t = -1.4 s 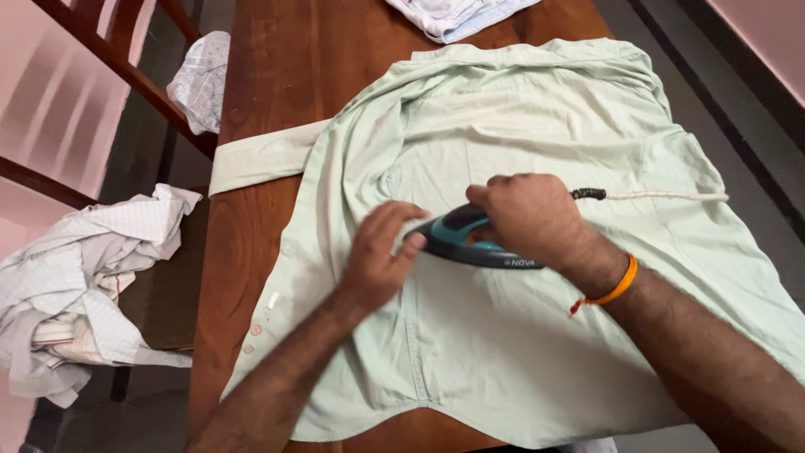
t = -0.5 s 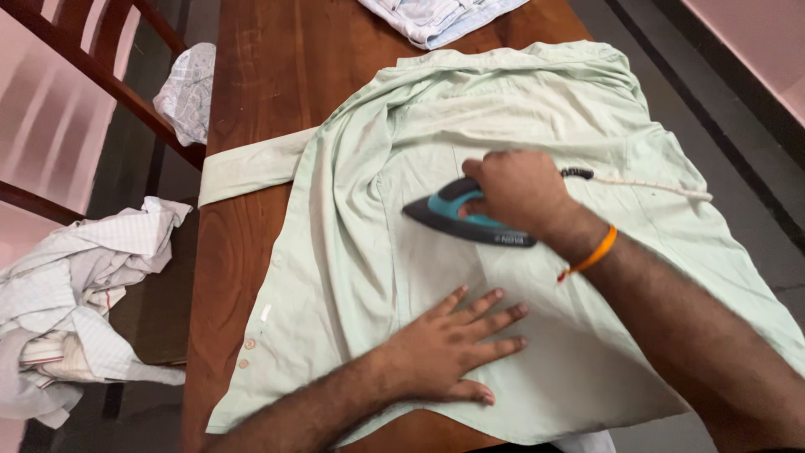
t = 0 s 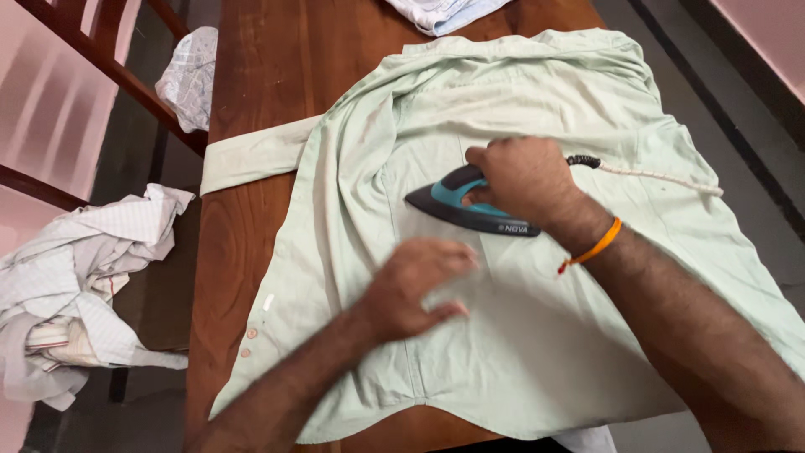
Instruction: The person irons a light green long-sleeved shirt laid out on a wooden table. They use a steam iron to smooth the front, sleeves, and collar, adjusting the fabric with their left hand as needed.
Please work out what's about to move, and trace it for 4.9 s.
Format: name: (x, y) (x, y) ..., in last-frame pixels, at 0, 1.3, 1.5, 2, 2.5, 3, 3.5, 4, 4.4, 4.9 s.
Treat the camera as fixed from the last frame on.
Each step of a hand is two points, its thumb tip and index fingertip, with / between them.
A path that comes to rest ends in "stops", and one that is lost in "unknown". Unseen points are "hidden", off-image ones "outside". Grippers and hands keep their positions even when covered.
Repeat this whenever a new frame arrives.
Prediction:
teal and black iron: (478, 201) (551, 389) (576, 358) (512, 256) (489, 161) (489, 127) (509, 118) stops
left hand: (467, 316)/(470, 269) (422, 268)/(409, 214) (460, 326)/(464, 266) (503, 440)/(532, 383) (513, 420)/(545, 390) (507, 430)/(539, 385) (501, 430)/(540, 384) (487, 430)/(516, 366) (429, 381)/(437, 323) (265, 376)/(247, 385)
right hand: (469, 204)/(487, 173) (539, 420)/(542, 372) (563, 371)/(577, 322) (498, 252)/(516, 222) (479, 161)/(496, 136) (477, 131)/(495, 101) (459, 185)/(455, 152) (433, 203)/(433, 153) (426, 185)/(428, 138) (435, 180)/(442, 145)

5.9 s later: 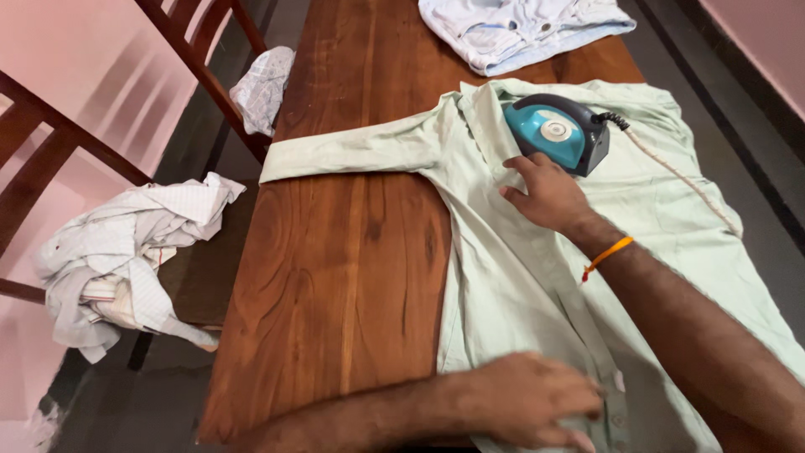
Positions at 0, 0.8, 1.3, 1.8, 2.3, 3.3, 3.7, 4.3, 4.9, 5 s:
teal and black iron: (556, 133) (545, 129) (594, 139) (618, 148) (631, 154) stops
light green long-sleeved shirt: (572, 258) (566, 239) (570, 253) (565, 244) (565, 236) (570, 237) (578, 244) (579, 248) (581, 240) (580, 238)
left hand: (578, 446)/(589, 412) (457, 280)/(451, 224) (376, 175)/(353, 148) (364, 165)/(339, 138) (361, 161)/(336, 136) (366, 169)/(348, 147) (386, 214)/(374, 190) (456, 400)/(461, 375) (442, 356)/(441, 331) (430, 276)/(429, 257)
right hand: (503, 192)/(508, 164) (547, 129)/(558, 94) (622, 132)/(642, 117) (639, 143)/(665, 130) (431, 169)/(436, 125) (463, 209)/(472, 164) (475, 206)/(481, 163) (478, 171)/(490, 134) (471, 148)/(493, 108) (468, 150)/(490, 110)

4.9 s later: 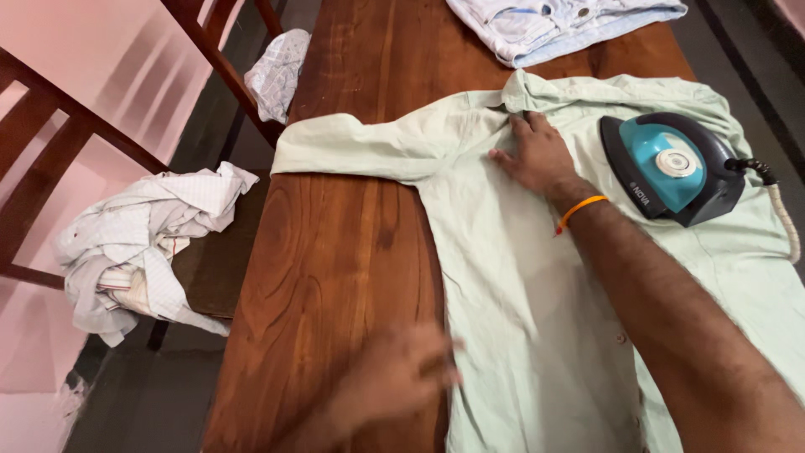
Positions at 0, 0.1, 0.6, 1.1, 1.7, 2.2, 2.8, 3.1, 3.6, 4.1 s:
teal and black iron: (669, 167) (669, 167) (669, 167) (669, 167) (669, 167) (648, 163) (542, 260) (521, 264) (507, 183) (516, 182)
light green long-sleeved shirt: (604, 252) (603, 250) (597, 236) (589, 231) (599, 242) stops
left hand: (457, 378)/(456, 349) (446, 292)/(444, 271) (425, 170)/(414, 141) (428, 166)/(411, 130) (425, 165)/(405, 129) (455, 329)/(457, 301) (535, 407)/(530, 384) (536, 438)/(565, 398) (528, 443)/(582, 406) (535, 446)/(589, 409)
right hand: (490, 153)/(514, 111) (486, 156)/(510, 113) (481, 136)/(503, 96) (487, 137)/(497, 107) (508, 317)/(504, 248) (641, 146)/(671, 98) (543, 244)/(515, 205) (518, 257)/(498, 220) (503, 165)/(510, 147) (498, 160)/(513, 143)

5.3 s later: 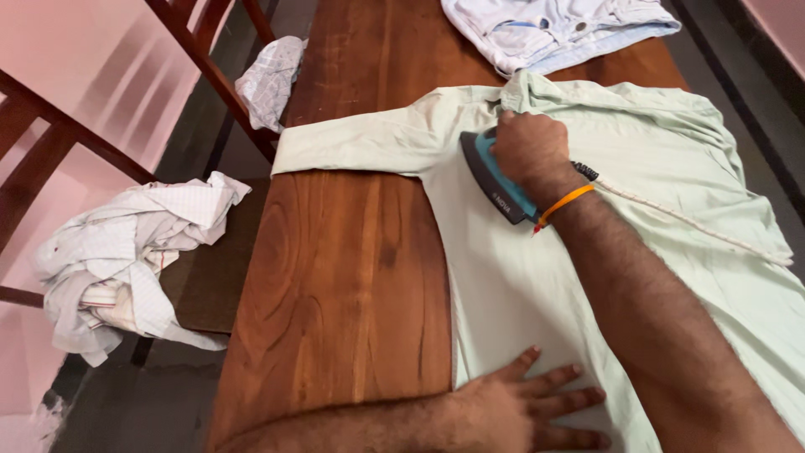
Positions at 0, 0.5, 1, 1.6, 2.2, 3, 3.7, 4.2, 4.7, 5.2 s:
teal and black iron: (506, 174) (497, 175) (495, 239) (493, 246) (489, 225) (500, 252) (530, 312) (539, 360) (549, 393) (541, 327)
left hand: outside/(600, 441) outside/(596, 439) outside/(590, 438) (444, 180)/(445, 166) (433, 184)/(441, 165) (434, 182)/(439, 161) (431, 178)/(437, 158) (440, 186)/(433, 156) (441, 192)/(432, 169) (446, 220)/(436, 186)
right hand: (493, 149)/(511, 133) (481, 158)/(501, 136) (471, 229)/(494, 201) (470, 231)/(496, 205) (473, 219)/(491, 191) (480, 248)/(503, 222) (504, 312)/(533, 277) (515, 375)/(545, 331) (529, 415)/(557, 367) (517, 337)/(547, 299)

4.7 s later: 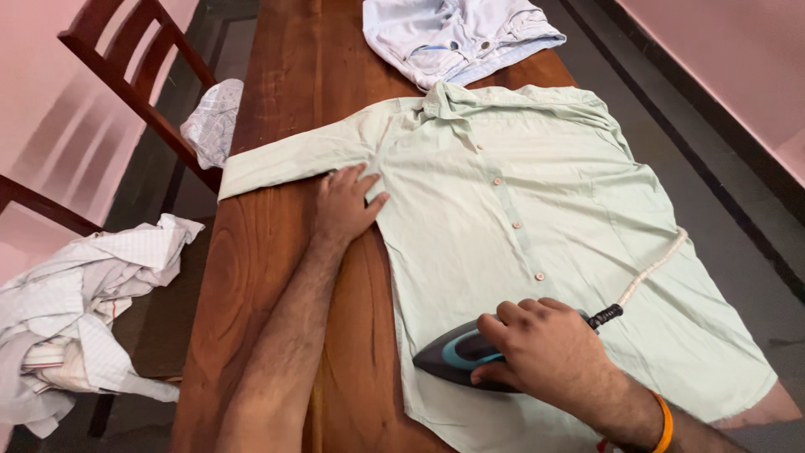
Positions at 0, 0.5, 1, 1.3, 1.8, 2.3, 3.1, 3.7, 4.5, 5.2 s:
teal and black iron: (484, 352) (470, 295) (450, 265) (452, 263) (455, 276) (467, 319) (523, 322) (476, 317) (432, 194) (447, 184)
left hand: (388, 197)/(378, 177) (395, 221)/(383, 192) (392, 219)/(382, 188) (391, 220)/(381, 189) (397, 222)/(379, 185) (394, 220)/(376, 185) (458, 276)/(467, 241) outside/(562, 401) (536, 446)/(571, 419) (521, 429)/(552, 389)
right hand: (475, 379)/(495, 332) (457, 310)/(480, 273) (430, 269)/(453, 236) (431, 271)/(453, 239) (429, 287)/(458, 254) (446, 333)/(475, 297) (525, 350)/(560, 304) (468, 335)/(486, 288) (414, 179)/(437, 160) (428, 157)/(447, 144)

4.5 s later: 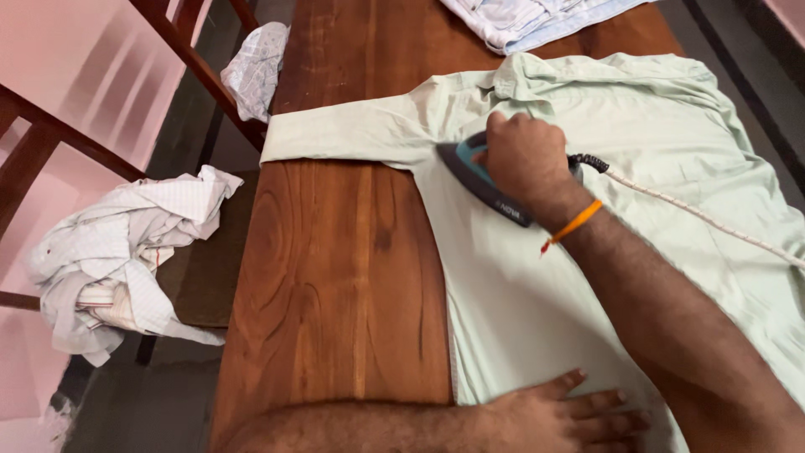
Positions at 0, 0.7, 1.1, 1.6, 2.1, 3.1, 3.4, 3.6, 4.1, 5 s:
teal and black iron: (493, 176) (508, 165) (515, 190) (524, 155) (524, 179) (513, 151) (512, 158) (517, 180) (533, 211) (511, 147)
left hand: outside/(631, 442) (573, 445)/(612, 407) (573, 445)/(611, 380) (570, 440)/(613, 380) (574, 444)/(616, 383) (575, 429)/(618, 378) (569, 435)/(612, 376) (573, 443)/(615, 375) (578, 442)/(615, 378) (573, 416)/(610, 376)
right hand: (473, 157)/(503, 138) (490, 133)/(514, 118) (497, 158)/(510, 146) (510, 121)/(523, 113) (507, 144)/(525, 134) (494, 114)/(503, 105) (491, 128)/(503, 116) (494, 146)/(505, 132) (508, 179)/(515, 163) (491, 115)/(502, 102)

